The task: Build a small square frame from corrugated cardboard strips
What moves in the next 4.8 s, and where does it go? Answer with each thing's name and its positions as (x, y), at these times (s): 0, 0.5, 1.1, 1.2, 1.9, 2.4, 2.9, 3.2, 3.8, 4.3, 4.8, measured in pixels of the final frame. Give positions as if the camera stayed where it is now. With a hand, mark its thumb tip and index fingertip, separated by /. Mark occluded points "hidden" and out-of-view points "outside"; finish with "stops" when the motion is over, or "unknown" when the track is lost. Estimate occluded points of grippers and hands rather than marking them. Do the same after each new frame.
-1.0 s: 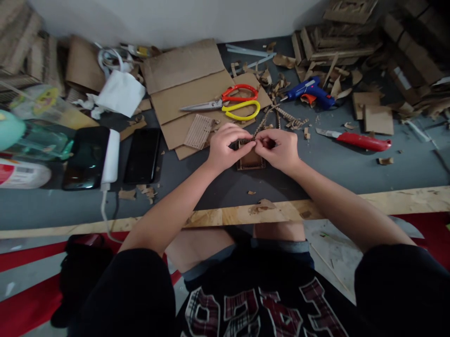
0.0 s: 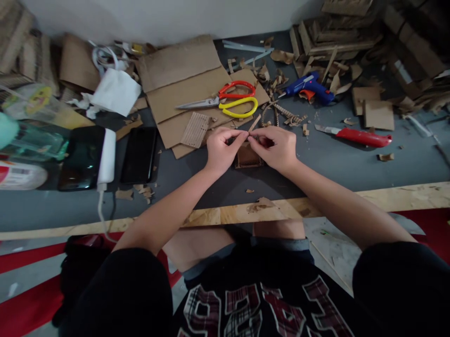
narrow corrugated cardboard strip: (253, 126) (253, 125) (250, 131) (251, 131) (252, 129) (255, 129) (254, 129) (254, 131) (252, 141) (255, 145) (247, 138)
left hand: (248, 133)/(246, 134) (248, 133)/(247, 135) (252, 141)/(250, 138) (253, 140)/(250, 139) (252, 140)/(251, 138) (251, 141)/(253, 138) (248, 146)/(255, 141) (249, 144)/(252, 141) (252, 141)/(250, 142) (256, 146)/(251, 148) (257, 146)/(252, 134)
right hand: (251, 138)/(248, 137) (253, 137)/(248, 136) (256, 139)/(253, 139) (256, 139)/(253, 139) (255, 140)/(254, 141) (257, 141)/(256, 144) (255, 142)/(255, 145) (253, 143)/(254, 145) (251, 144)/(257, 144) (258, 147)/(265, 149) (248, 141)/(252, 140)

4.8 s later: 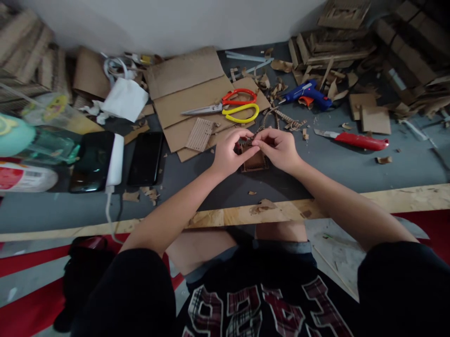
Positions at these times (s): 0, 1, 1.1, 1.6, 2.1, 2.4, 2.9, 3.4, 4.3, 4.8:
narrow corrugated cardboard strip: (250, 142) (254, 142) (255, 142) (256, 145) (251, 144) (254, 141) (253, 141) (253, 140) (258, 148) (252, 142)
left hand: (259, 150)/(254, 138) (253, 143)/(253, 142) (254, 143)/(254, 143) (256, 147)/(255, 148) (260, 153)/(257, 136) (255, 146)/(256, 141) (257, 148)/(253, 137) (254, 141)/(253, 138) (260, 152)/(257, 152) (250, 142)/(248, 142)
right hand: (251, 145)/(254, 144) (259, 146)/(260, 147) (260, 147)/(262, 148) (268, 154)/(267, 153) (257, 147)/(255, 147) (258, 145)/(257, 144) (257, 144)/(255, 145) (256, 144)/(255, 147) (265, 150)/(269, 155) (278, 137)/(284, 146)

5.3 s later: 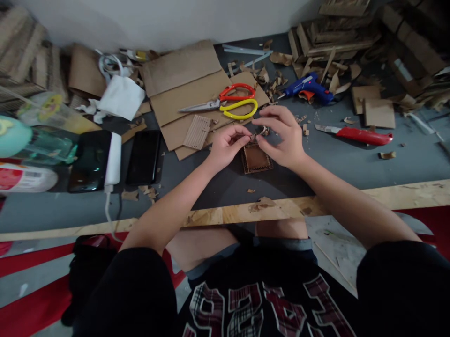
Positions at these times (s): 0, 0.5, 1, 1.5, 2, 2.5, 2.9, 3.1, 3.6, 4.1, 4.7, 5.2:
narrow corrugated cardboard strip: (253, 137) (251, 134) (253, 131) (255, 136) (254, 143) (254, 143) (254, 142) (254, 141) (254, 142) (252, 133) (243, 123) (229, 120)
left hand: (251, 138)/(249, 136) (249, 134)/(247, 129) (246, 130)/(247, 128) (246, 136)/(249, 135) (247, 150)/(249, 147) (248, 148)/(248, 146) (247, 146)/(247, 146) (246, 146)/(245, 144) (246, 145)/(245, 143) (253, 139)/(248, 136) (228, 120)/(234, 127) (230, 120)/(238, 121)
right hand: (258, 136)/(254, 123) (257, 134)/(255, 135) (261, 134)/(258, 131) (264, 137)/(262, 136) (263, 146)/(260, 146) (264, 145)/(262, 146) (265, 146)/(262, 146) (265, 145)/(261, 142) (264, 145)/(258, 139) (259, 138)/(257, 138) (260, 127)/(251, 122) (240, 111)/(233, 102)

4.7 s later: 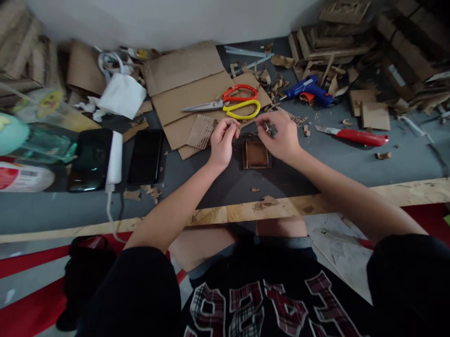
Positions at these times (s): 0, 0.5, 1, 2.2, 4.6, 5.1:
scissors with red and yellow handles: (225, 104) (224, 103) (271, 110) (276, 138) hidden (268, 141)
narrow corrugated cardboard strip: (247, 123) (233, 119) (239, 122) (241, 124) (235, 122) (235, 122)
right hand: (263, 126)/(254, 122) (242, 110)/(235, 102) (270, 126)/(278, 130) (272, 145)/(294, 154) unknown

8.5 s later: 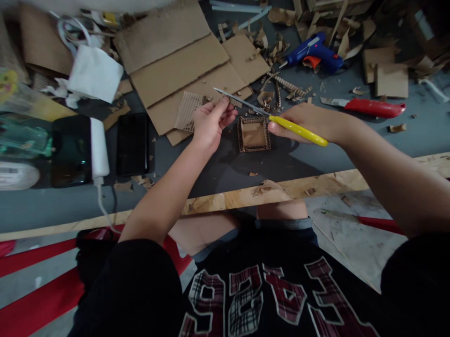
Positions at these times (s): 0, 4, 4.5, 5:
scissors with red and yellow handles: (271, 117) (273, 83) stops
narrow corrugated cardboard strip: (230, 99) (250, 117) stops
right hand: (264, 128)/(292, 136) (257, 120)/(254, 120) (256, 120)/(250, 117) (258, 124)/(251, 119)

